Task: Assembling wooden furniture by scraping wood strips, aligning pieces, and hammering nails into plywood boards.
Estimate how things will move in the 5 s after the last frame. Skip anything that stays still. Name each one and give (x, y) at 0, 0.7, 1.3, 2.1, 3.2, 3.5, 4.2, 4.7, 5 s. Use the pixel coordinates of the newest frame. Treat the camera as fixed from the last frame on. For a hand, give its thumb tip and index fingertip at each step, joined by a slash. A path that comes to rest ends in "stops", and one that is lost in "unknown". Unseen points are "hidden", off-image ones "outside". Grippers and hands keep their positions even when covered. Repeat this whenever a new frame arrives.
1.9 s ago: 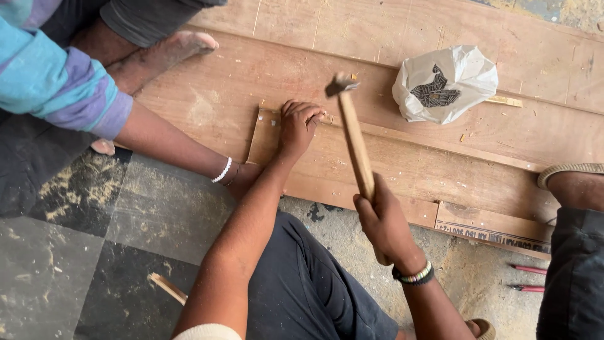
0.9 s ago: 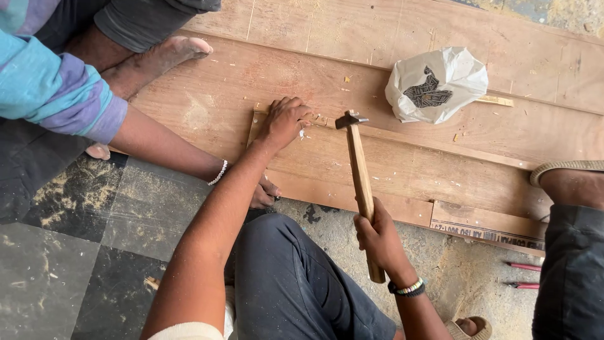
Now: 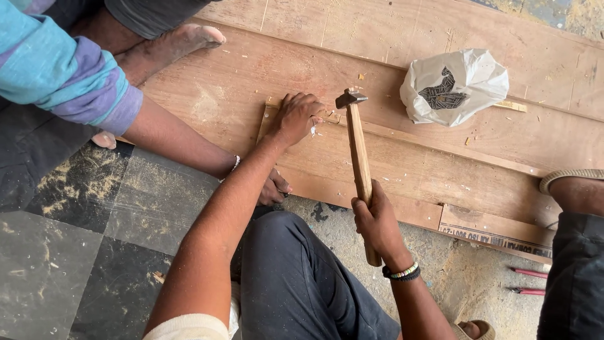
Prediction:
wooden-handled hammer: (361, 170) (355, 174) (358, 172) (360, 173) (396, 141) (370, 166) (402, 170) (364, 173) (452, 142)
right hand: (354, 200)/(360, 184) (351, 201)/(357, 187) (354, 203)/(356, 191) (370, 188)/(368, 186) (368, 190)/(372, 185) (363, 194)/(367, 192) (379, 193)/(376, 191) (366, 191)/(372, 191) (393, 180)/(390, 187)

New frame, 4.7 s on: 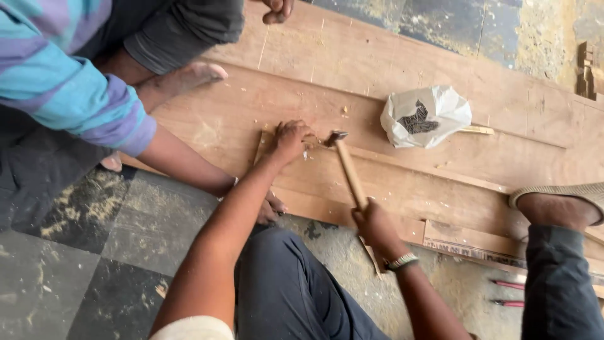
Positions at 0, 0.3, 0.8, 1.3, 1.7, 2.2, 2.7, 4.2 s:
wooden-handled hammer: (355, 189) (429, 155) (354, 185) (451, 274) (459, 272) (441, 269) (436, 280) (415, 270)
left hand: (312, 147)/(312, 136) (311, 145)/(312, 135) (308, 142)/(310, 132) (311, 140)/(313, 131) (311, 132)/(306, 131) (395, 114)/(396, 112) (390, 104)/(385, 105) (268, 115)/(268, 112)
right hand: (358, 205)/(364, 205) (382, 192)/(380, 199) (364, 205)/(367, 208) (452, 315)/(454, 306) (448, 308)/(445, 304) (441, 308)/(438, 303) (437, 320)/(439, 312) (419, 306)/(421, 298)

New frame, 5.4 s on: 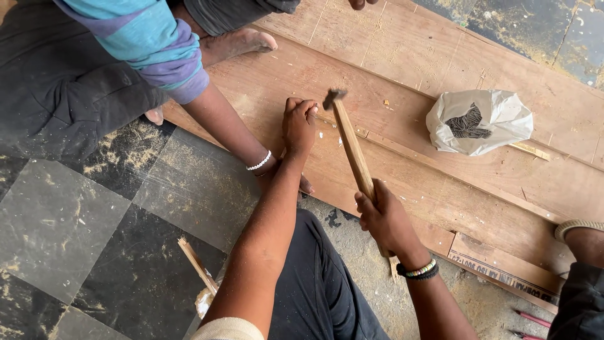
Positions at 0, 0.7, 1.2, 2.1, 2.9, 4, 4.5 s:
wooden-handled hammer: (358, 165) (357, 143) (354, 162) (349, 156) (404, 245) (359, 157) (357, 161)
right hand: (358, 195)/(361, 193) (353, 178)/(361, 169) (353, 192)/(359, 191) (353, 178)/(363, 173) (402, 276)/(403, 277) (364, 186)/(371, 174) (362, 190)/(369, 177)

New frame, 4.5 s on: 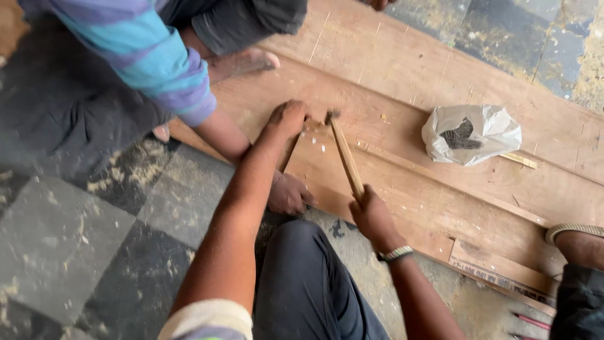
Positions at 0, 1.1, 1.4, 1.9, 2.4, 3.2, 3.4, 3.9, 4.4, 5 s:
wooden-handled hammer: (351, 172) (372, 165) (443, 150) (503, 137) (517, 126) (372, 140) (498, 114) (433, 222) outside outside
left hand: (306, 125)/(307, 116) (307, 120)/(304, 116) (305, 126)/(307, 115) (303, 123)/(305, 115) (305, 119)/(305, 114) (302, 124)/(303, 120) (304, 124)/(305, 116) (308, 118)/(305, 112) (321, 153)/(312, 132) (318, 188)/(315, 207)
right hand: (357, 199)/(363, 187) (363, 193)/(368, 189) (373, 187)/(372, 186) (382, 181)/(376, 183) (383, 182)/(378, 178) (367, 185)/(370, 179) (392, 177)/(391, 170) (425, 270)/(424, 260) outside outside

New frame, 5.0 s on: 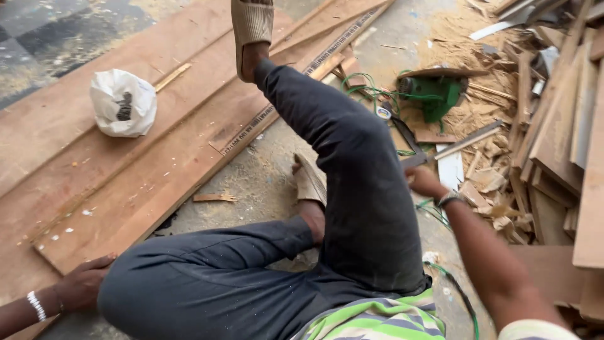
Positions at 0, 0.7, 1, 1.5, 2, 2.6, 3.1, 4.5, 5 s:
wooden-handled hammer: (408, 168) (366, 172) stops
long plywood panel with edge strips: (222, 118) (222, 118) (222, 118) (222, 118) (222, 118) (222, 118) (222, 118) (256, 100) (245, 109)
long thin wood strip: (326, 28) (326, 28) (326, 28) (326, 28) (326, 28) (326, 28) outside (418, 49) (418, 49)
left hand: (117, 255)/(137, 264) (136, 250)/(141, 260) (145, 240)/(139, 250) (128, 251)/(129, 270) (168, 208)/(147, 210) (202, 209)/(182, 184) (203, 199)/(186, 176) (217, 209)/(201, 185) (219, 209)/(204, 183)

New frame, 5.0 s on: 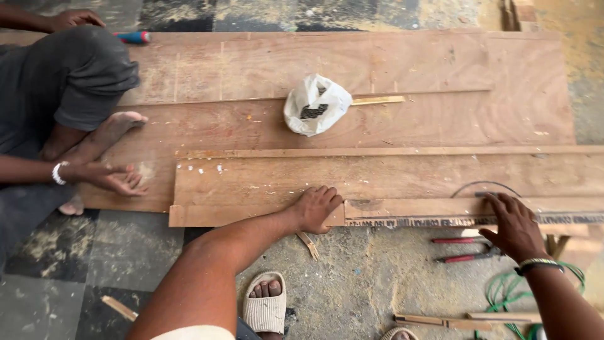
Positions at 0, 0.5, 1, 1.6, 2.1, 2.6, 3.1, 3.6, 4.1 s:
long plywood panel with edge strips: (434, 184) (433, 188) (464, 178) (452, 178) (400, 177) (381, 153) (369, 139) (371, 162) (357, 206)
left hand: (328, 230)/(335, 198) (331, 231)/(335, 201) (331, 229)/(336, 201) (317, 230)/(322, 200) unknown
right hand: (479, 231)/(488, 192) (479, 227)/(489, 193) (487, 217)/(487, 182) (469, 216)/(475, 180) (385, 220)/(378, 187) (486, 171)/(530, 133) (445, 217)/(473, 162) (473, 174)/(487, 151) (458, 251)/(444, 211)

